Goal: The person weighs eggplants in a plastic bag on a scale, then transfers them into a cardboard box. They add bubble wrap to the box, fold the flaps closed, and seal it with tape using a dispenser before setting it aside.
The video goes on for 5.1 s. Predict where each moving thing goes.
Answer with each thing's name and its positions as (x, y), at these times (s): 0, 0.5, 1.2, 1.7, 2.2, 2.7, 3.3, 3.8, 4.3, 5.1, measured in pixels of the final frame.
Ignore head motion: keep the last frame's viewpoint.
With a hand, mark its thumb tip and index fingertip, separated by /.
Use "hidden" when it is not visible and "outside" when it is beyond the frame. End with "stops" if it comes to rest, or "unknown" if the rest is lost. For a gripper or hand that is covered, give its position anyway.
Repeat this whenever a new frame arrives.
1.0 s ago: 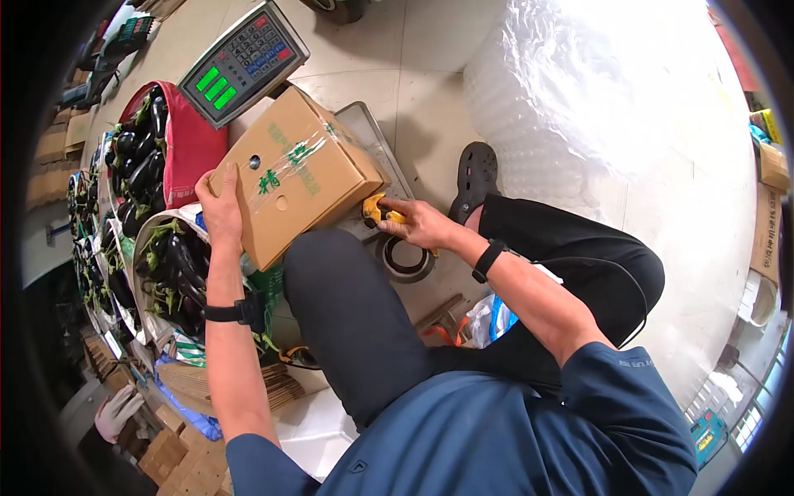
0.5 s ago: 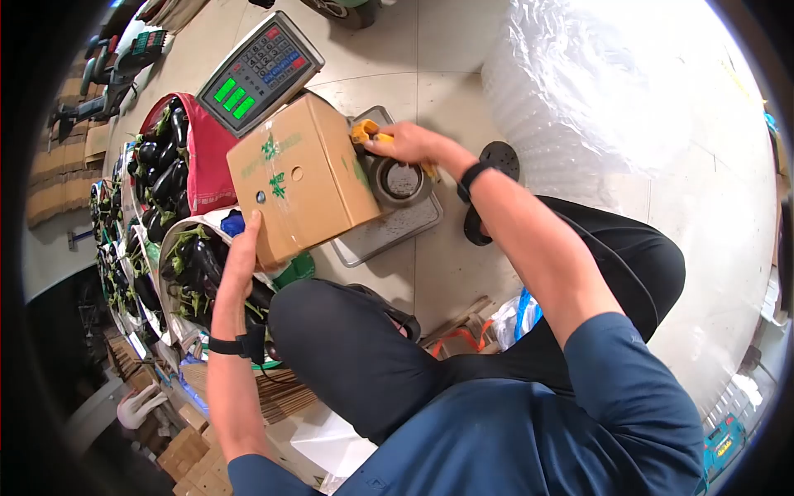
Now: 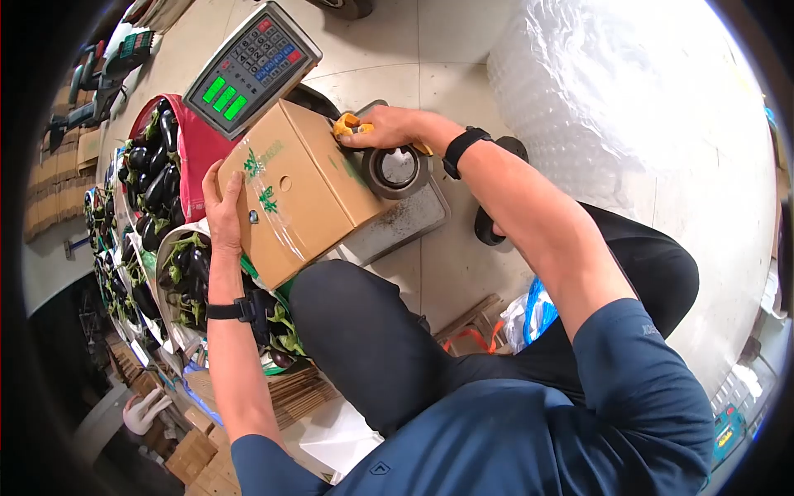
cardboard box with green print: (301, 190) (302, 190) (283, 209) (291, 211) (291, 212) (303, 215) (312, 204) (317, 204) (308, 189) (312, 187)
yellow tape dispenser with tape roll: (385, 155) (421, 244) (378, 174) (403, 245) (402, 229) (404, 242) (398, 169) (440, 254) (408, 189) (411, 263)
left hand: (235, 175)/(223, 162) (234, 173)/(223, 166) (226, 195)/(213, 178) (227, 203)/(215, 191) (226, 207)/(217, 197) (225, 229)/(227, 236) (246, 167)/(245, 167) (245, 167)/(244, 168) (228, 190)/(232, 206) (228, 192)/(234, 212)
right hand: (339, 146)/(366, 143) (395, 232)/(399, 207) (341, 157)/(363, 153) (380, 236)/(388, 209) (374, 219)/(385, 204) (381, 230)/(386, 203) (357, 149)/(383, 151) (409, 248)/(415, 225) (390, 163)/(403, 154) (381, 283)/(388, 256)

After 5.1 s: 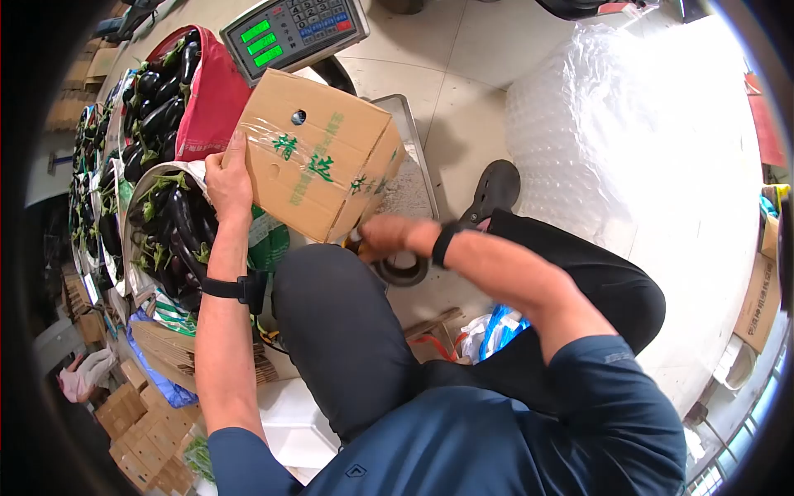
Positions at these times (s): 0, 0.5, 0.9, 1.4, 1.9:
cardboard box with green print: (320, 155) (317, 155) (316, 153) (296, 189) (389, 11)
yellow tape dispenser with tape roll: (390, 258) (391, 277) stops
left hand: (238, 133)/(235, 157) (238, 136)/(238, 148) (240, 142)/(239, 150) (205, 198)/(222, 201) (125, 76)/(173, 36)
right hand: (359, 268)/(371, 245) (421, 228)/(425, 218) (394, 105)/(397, 124) (377, 138)/(382, 153) (639, 22)/(620, 24)

